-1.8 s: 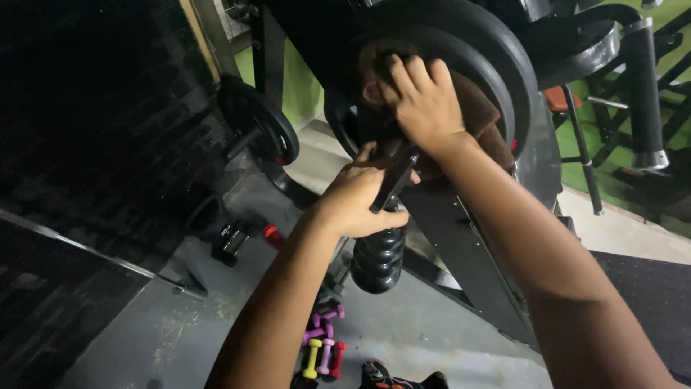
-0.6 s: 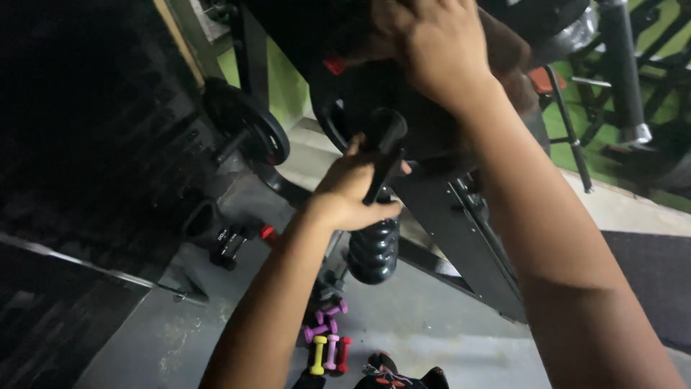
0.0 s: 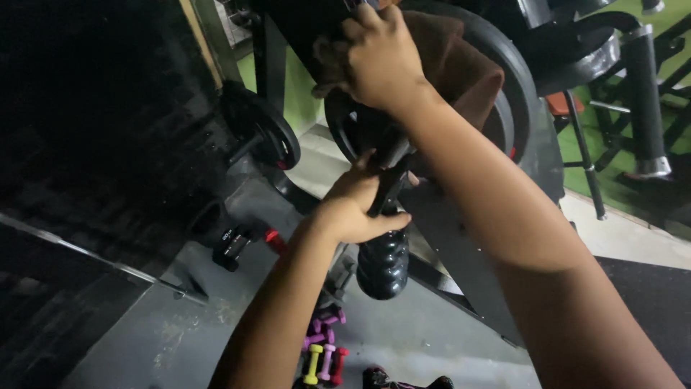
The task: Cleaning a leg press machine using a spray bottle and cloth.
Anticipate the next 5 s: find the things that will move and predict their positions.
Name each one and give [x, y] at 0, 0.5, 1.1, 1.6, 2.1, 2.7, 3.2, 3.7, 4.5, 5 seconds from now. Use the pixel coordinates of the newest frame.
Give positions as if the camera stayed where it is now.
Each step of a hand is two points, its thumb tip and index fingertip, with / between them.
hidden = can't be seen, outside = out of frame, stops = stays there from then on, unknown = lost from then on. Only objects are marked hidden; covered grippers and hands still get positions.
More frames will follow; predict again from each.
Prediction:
black ribbed spray bottle: [384, 243] [389, 239] [397, 252] [396, 275] [384, 275] [383, 267] [387, 260] [393, 274] [405, 286] [404, 292]
brown cloth: [443, 63] [493, 109] [509, 166] [437, 107] [401, 88] [488, 159] [514, 213] [536, 156] [534, 165] [508, 232]
black 10 kg weight plate: [410, 108] [421, 113] [422, 123] [413, 130] [411, 132] [414, 132] [424, 124] [431, 144] [436, 142] [438, 147]
left hand: [406, 222]/[412, 177] [411, 217]/[420, 178] [417, 221]/[418, 187] [409, 236]/[408, 201] [398, 239]/[399, 202] [399, 237]/[405, 198] [409, 238]/[419, 200] [422, 253]/[430, 214] [427, 266]/[440, 225] [429, 274]/[440, 233]
right hand: [351, 84]/[349, 53] [466, 126]/[508, 96] [447, 166]/[450, 129] [357, 113]/[337, 85] [331, 94]/[325, 70] [427, 175]/[416, 150] [500, 225]/[500, 205] [558, 124]/[601, 74] [503, 156]/[559, 137] [501, 209]/[553, 204]

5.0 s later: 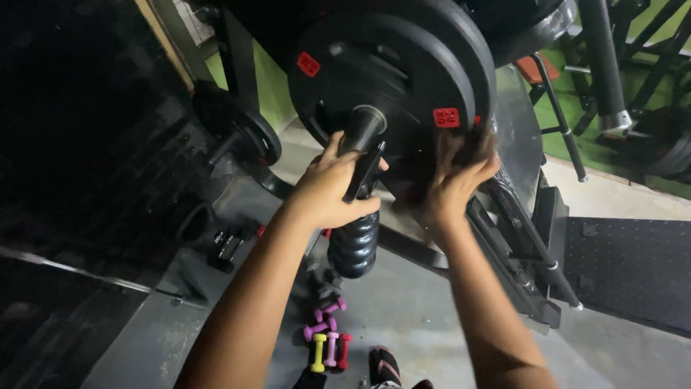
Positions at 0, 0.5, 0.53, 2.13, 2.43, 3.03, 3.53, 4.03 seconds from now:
brown cloth: [453, 168] [448, 52] [438, 50] hidden [426, 31] [478, 147] [464, 73] [458, 11]
black 10 kg weight plate: [380, 95] [367, 103] [369, 102] hidden [365, 102] [373, 95] [370, 101] [376, 102]
large black weight plate: [399, 76] [388, 81] [389, 80] hidden [382, 79] [391, 74] [384, 77] [391, 78]
left hand: [375, 204]/[382, 166] [372, 211]/[377, 170] [372, 212]/[376, 171] [373, 206]/[375, 167] [366, 203]/[368, 162] [372, 200]/[376, 160] [375, 205]/[379, 166] [378, 204]/[382, 166]
right hand: [445, 148]/[487, 134] [374, 45]/[370, 8] [364, 41]/[356, 7] unknown

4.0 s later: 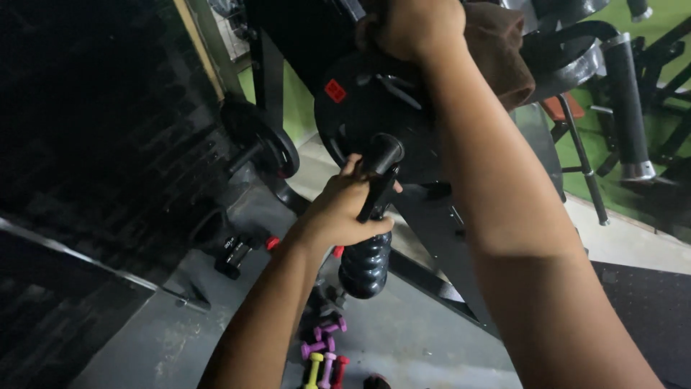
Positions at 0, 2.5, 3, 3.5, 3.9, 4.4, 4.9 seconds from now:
black ribbed spray bottle: [367, 245] [369, 240] [371, 240] [365, 242] [358, 241] [358, 234] [358, 235]
brown cloth: [480, 45] hidden [510, 115] [480, 112] [485, 135] [462, 195] [429, 175]

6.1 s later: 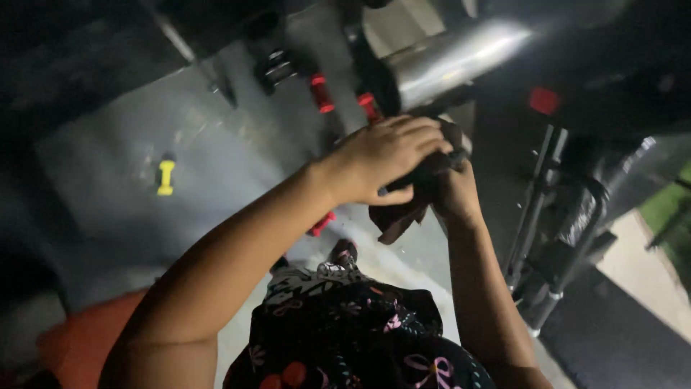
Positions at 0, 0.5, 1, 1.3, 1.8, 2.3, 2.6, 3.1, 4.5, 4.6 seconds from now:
black ribbed spray bottle: [410, 178] [294, 145] [291, 146] [298, 136] [312, 136] [315, 138] [308, 129] [315, 96] [532, 226] [547, 226]
brown cloth: [416, 194] [344, 160] [332, 151] [335, 144] [345, 153] [355, 150] [349, 142] [372, 123] outside outside
black 10 kg weight plate: [626, 32] [626, 32] [626, 32] [626, 32] [626, 32] [626, 32] [626, 32] [626, 32] [564, 383] [555, 377]
large black weight plate: [650, 23] [650, 23] [650, 23] [650, 23] [650, 23] [650, 23] [650, 23] [650, 23] [603, 363] [597, 364]
left hand: [413, 187]/[441, 145] [295, 158]/[306, 118] [299, 155]/[310, 120] [304, 149]/[312, 122] [316, 144]/[322, 125] [331, 143]/[346, 130] [329, 143]/[347, 128] [339, 109]/[356, 97] [553, 245]/[611, 285] [566, 245]/[644, 296]
right hand: [434, 159]/[429, 148] [366, 163]/[366, 133] [346, 160]/[346, 125] [348, 146]/[350, 113] [355, 150]/[356, 120] [380, 154]/[373, 143] [370, 151]/[378, 131] [385, 131]/[376, 124] outside outside

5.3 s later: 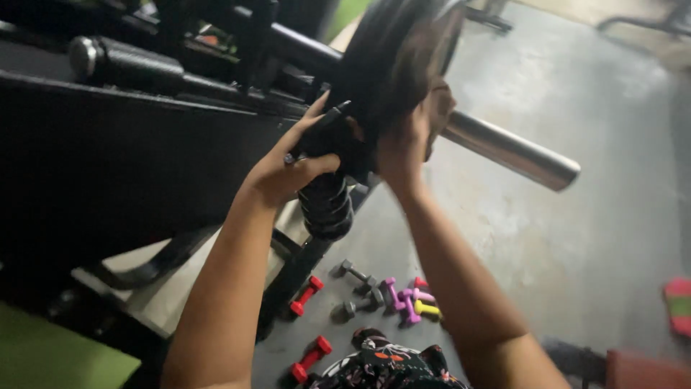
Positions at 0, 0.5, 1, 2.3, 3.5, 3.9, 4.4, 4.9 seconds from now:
black ribbed spray bottle: [325, 184] [330, 179] [311, 213] [305, 219] [293, 241] [296, 245] [344, 199] [351, 189]
brown cloth: [416, 92] [378, 172] [410, 148] [382, 122] [378, 160] [414, 206] [386, 156] [388, 163]
black 10 kg weight plate: [423, 76] [406, 82] [403, 97] [399, 90] [395, 84] [401, 89] [391, 85] [389, 101]
large black weight plate: [383, 65] [372, 68] [357, 75] [356, 61] [353, 72] [360, 75] [358, 59] [363, 55]
left hand: [335, 167]/[350, 130] [339, 163]/[366, 118] [323, 201]/[346, 162] [313, 198]/[329, 167] [308, 231]/[313, 199] [308, 236]/[322, 217] [347, 190]/[362, 151] [357, 184]/[371, 146]
right hand: [383, 103]/[403, 66] [370, 177]/[377, 142] [353, 149]/[370, 104] [382, 95]/[406, 54] [333, 174]/[323, 146] [424, 195]/[427, 175] [366, 171]/[357, 162] [408, 132]/[394, 118]

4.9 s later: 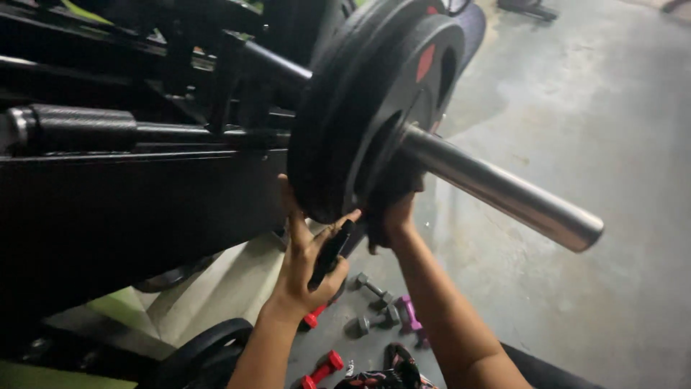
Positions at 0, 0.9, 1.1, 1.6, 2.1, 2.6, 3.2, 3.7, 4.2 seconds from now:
black ribbed spray bottle: [329, 263] [320, 275] [321, 269] [353, 232] [365, 177] [369, 169] [374, 159] [382, 161] [374, 151]
brown cloth: [391, 200] [375, 236] [420, 227] [468, 160] [454, 168] [514, 189] [507, 116] [429, 39] [461, 67]
black 10 kg weight plate: [397, 121] [402, 104] [391, 91] [391, 91] [391, 91] [391, 91] [391, 91] [404, 91] [414, 99]
large black weight plate: [343, 103] [335, 111] [317, 111] [324, 76] [326, 76] [328, 85] [333, 70] [354, 65] [361, 72]
left hand: [339, 252]/[355, 212] [338, 257]/[349, 216] [337, 255]/[341, 212] [371, 213]/[377, 169] [380, 129]/[371, 97] [380, 114]/[369, 89] [380, 114]/[369, 92] [403, 122]/[378, 93] [390, 107]/[382, 95]
right hand: [414, 167]/[400, 147] [390, 224]/[376, 208] [449, 222]/[432, 201] [418, 135]/[435, 114] [392, 137]/[387, 121] [464, 159]/[499, 154] [501, 79]/[503, 72] outside [456, 14]/[447, 13]

